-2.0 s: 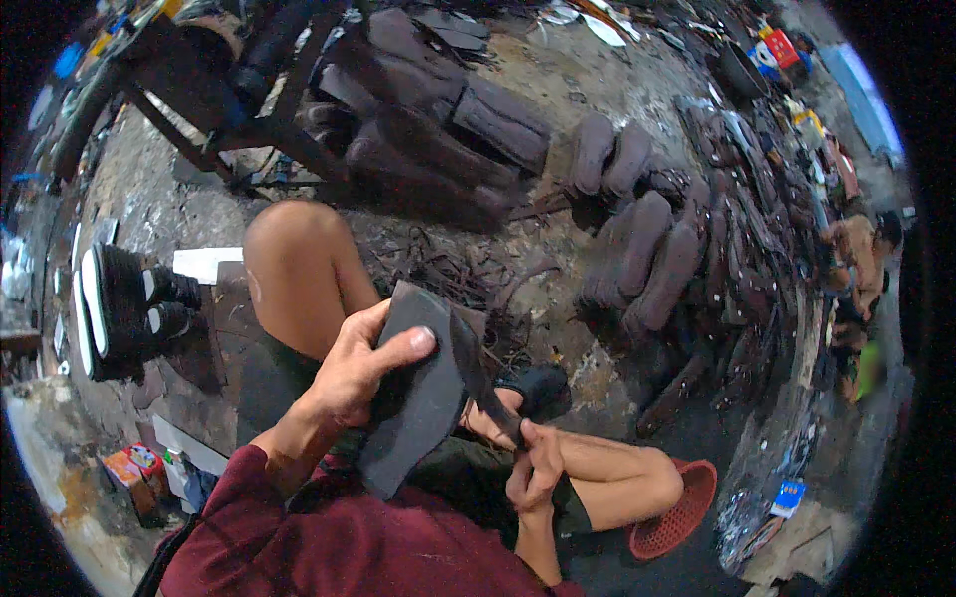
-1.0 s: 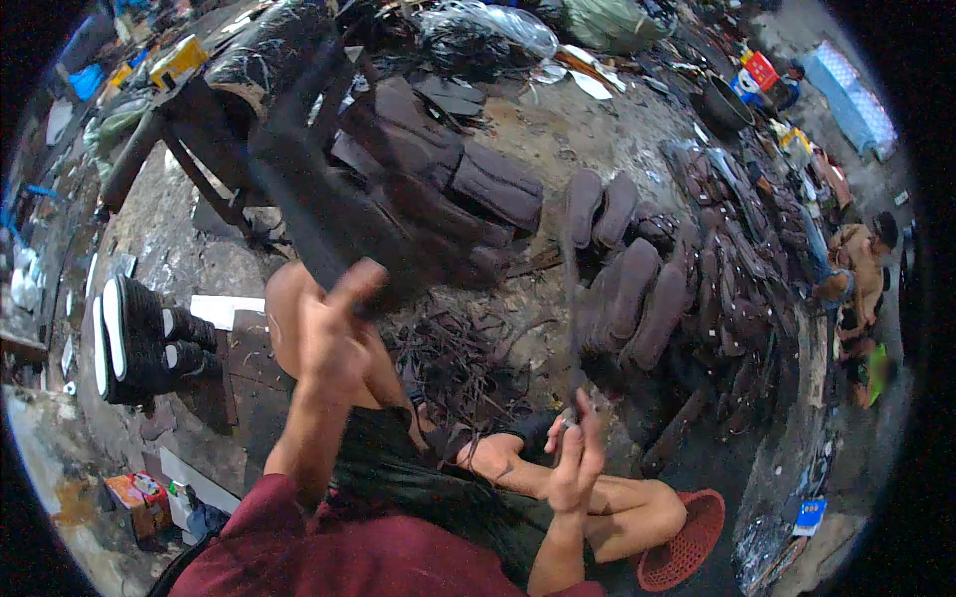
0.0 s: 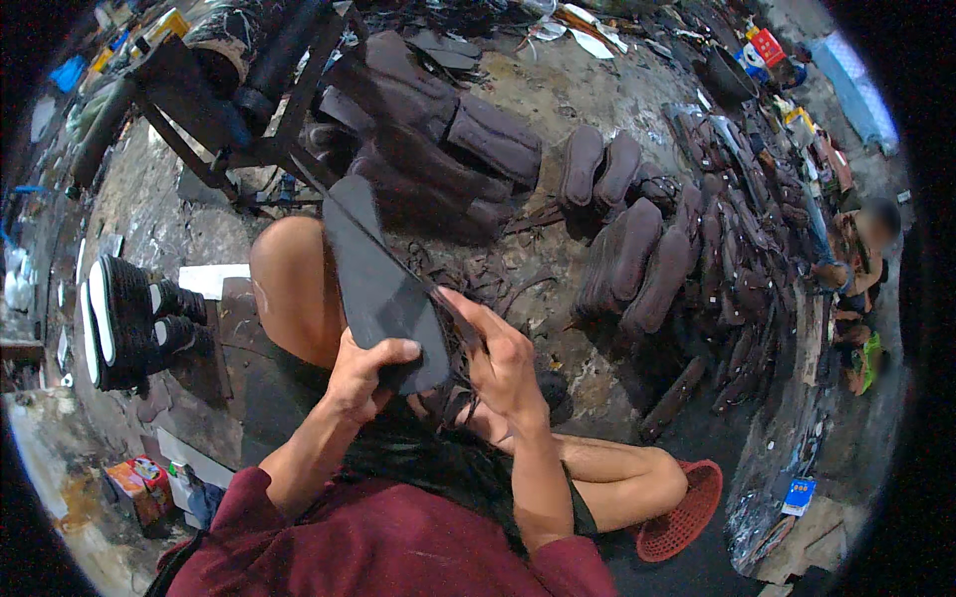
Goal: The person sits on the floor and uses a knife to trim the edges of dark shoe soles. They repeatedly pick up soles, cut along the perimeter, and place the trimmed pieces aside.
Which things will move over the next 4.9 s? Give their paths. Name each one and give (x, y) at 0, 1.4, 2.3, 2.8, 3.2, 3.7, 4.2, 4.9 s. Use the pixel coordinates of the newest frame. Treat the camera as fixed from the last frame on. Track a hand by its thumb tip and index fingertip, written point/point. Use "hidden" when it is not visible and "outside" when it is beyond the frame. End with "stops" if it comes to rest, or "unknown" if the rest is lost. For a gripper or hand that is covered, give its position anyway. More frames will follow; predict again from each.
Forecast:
long curved knife: (396, 261) (591, 222) (648, 259) (467, 376) (426, 308) (403, 222) (382, 158) (647, 251)
dark shoe sole with white scuff: hidden hidden (394, 192) (380, 251) (381, 264) (381, 253) (375, 271) (411, 246)
dark shoe sole: hidden hidden (469, 184) (457, 229) (459, 250) (459, 236) (467, 258) (496, 240)
left hand: (414, 345)/(411, 321) (456, 292)/(457, 267) (407, 231)/(410, 221) (397, 269)/(402, 268) (399, 296)/(400, 291) (399, 282)/(403, 280) (399, 313)/(395, 304) (463, 247)/(452, 236)
right hand: (471, 326)/(450, 286) (528, 255)/(540, 247) (618, 338)/(618, 312) (508, 454)/(506, 430) (471, 393)/(466, 372) (422, 320)/(431, 307) (425, 264)/(438, 256) (530, 333)/(553, 301)

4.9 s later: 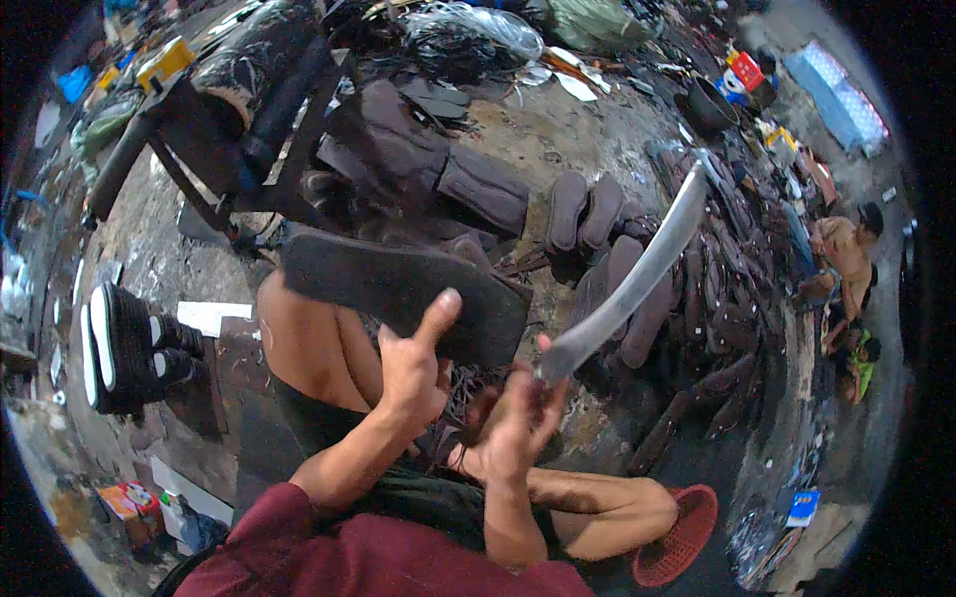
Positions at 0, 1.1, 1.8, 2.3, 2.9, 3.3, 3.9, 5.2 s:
long curved knife: (627, 296) (439, 364) (410, 362) (333, 240) (453, 415) (425, 395) (538, 404) (514, 281)
dark shoe sole with white scuff: (406, 296) (401, 353) (366, 351) (370, 361) (394, 441) (419, 461) (459, 336) (445, 378)
left hand: (454, 298)/(445, 285) (410, 362)/(411, 339) (377, 370)/(377, 354) (387, 380)/(386, 360) (414, 359)/(427, 367) (445, 424)/(445, 410) (468, 394)/(474, 336) (440, 363)/(433, 323)
right hand: (517, 376)/(540, 346) (505, 457)/(505, 420) (469, 428)/(459, 392) (402, 324)/(395, 295) (488, 475)/(490, 444) (518, 462)/(510, 430) (525, 419)/(541, 381) (470, 407)/(499, 360)

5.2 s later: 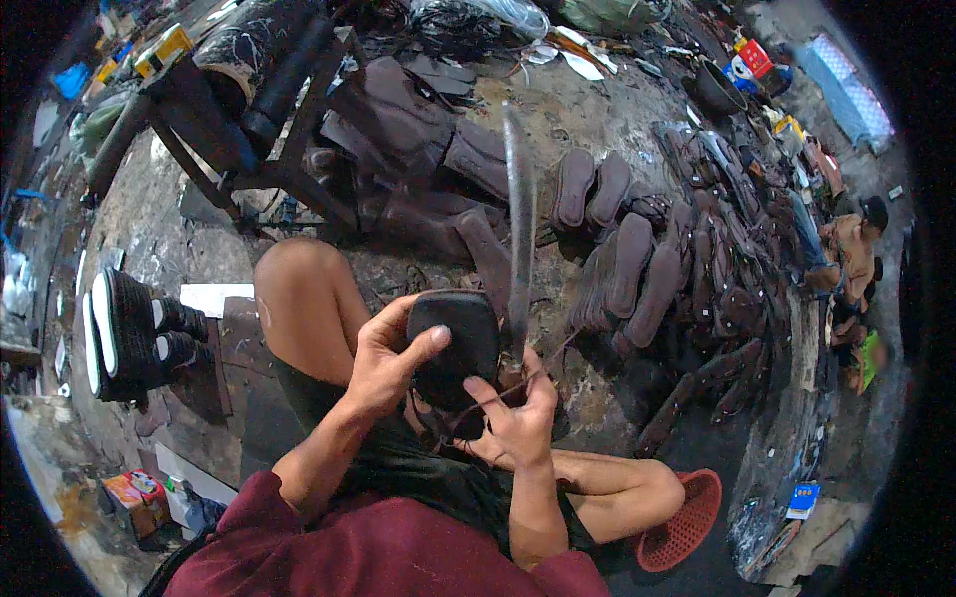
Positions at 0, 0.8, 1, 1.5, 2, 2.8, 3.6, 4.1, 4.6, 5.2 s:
long curved knife: (520, 254) (432, 403) (402, 367) (555, 308) (706, 342) (530, 251) (467, 395) (514, 327) (469, 365) (428, 343)
dark shoe sole with white scuff: (453, 346) (457, 415) (455, 417) (433, 329) (677, 293) (656, 287) stops
dark shoe sole: (484, 254) (484, 254) (484, 254) (484, 254) (484, 254) (480, 255) (402, 300) (474, 356) (409, 382) (466, 397)
left hand: (445, 335)/(438, 295) (444, 428)/(453, 391) (446, 424)/(456, 389) (397, 230)/(415, 277) (471, 273)/(471, 265) (449, 269)/(432, 261) (395, 292)/(394, 268) (478, 368)/(458, 324) (411, 299)/(428, 294) (476, 407)/(471, 371)
right hand: (476, 381)/(505, 334) (545, 455)/(539, 422) (507, 430)/(504, 391) (480, 420)/(499, 379) (660, 335)/(668, 336) (492, 289)/(516, 285) (526, 469)/(521, 447) (505, 358)/(515, 323) (500, 418)/(507, 393) (539, 414)/(533, 374)

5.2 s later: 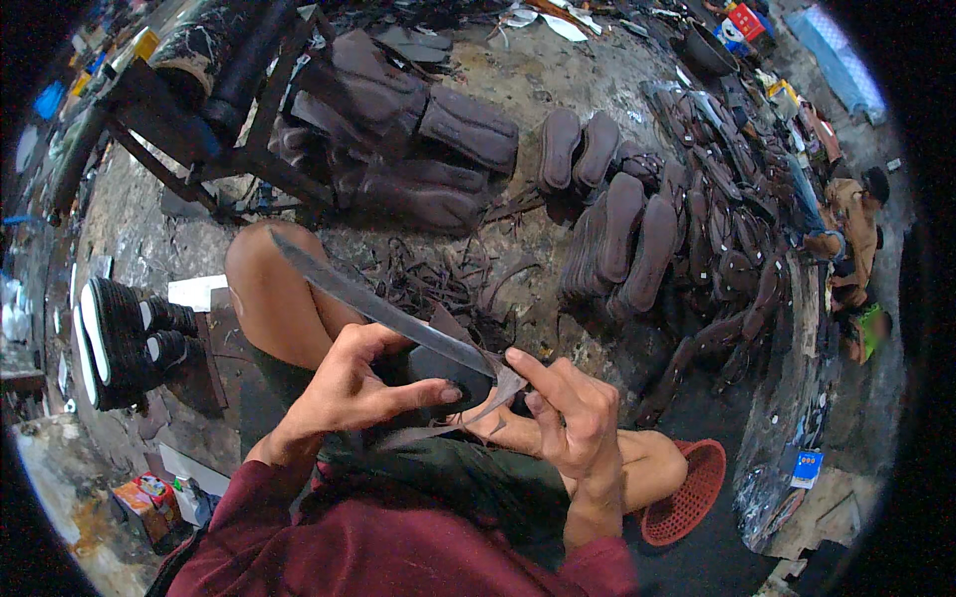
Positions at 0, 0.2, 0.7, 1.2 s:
long curved knife: (403, 321) (407, 302) (447, 176) (452, 371)
dark shoe sole: (436, 381) (442, 371) (369, 202) (349, 265)
left hand: (455, 389)/(449, 349) (456, 387)/(457, 338) (426, 247)/(423, 224) (383, 317)/(381, 294)
right hand: (528, 392)/(518, 349) (505, 408)/(509, 337) (498, 344)/(511, 296) (495, 426)/(490, 391)

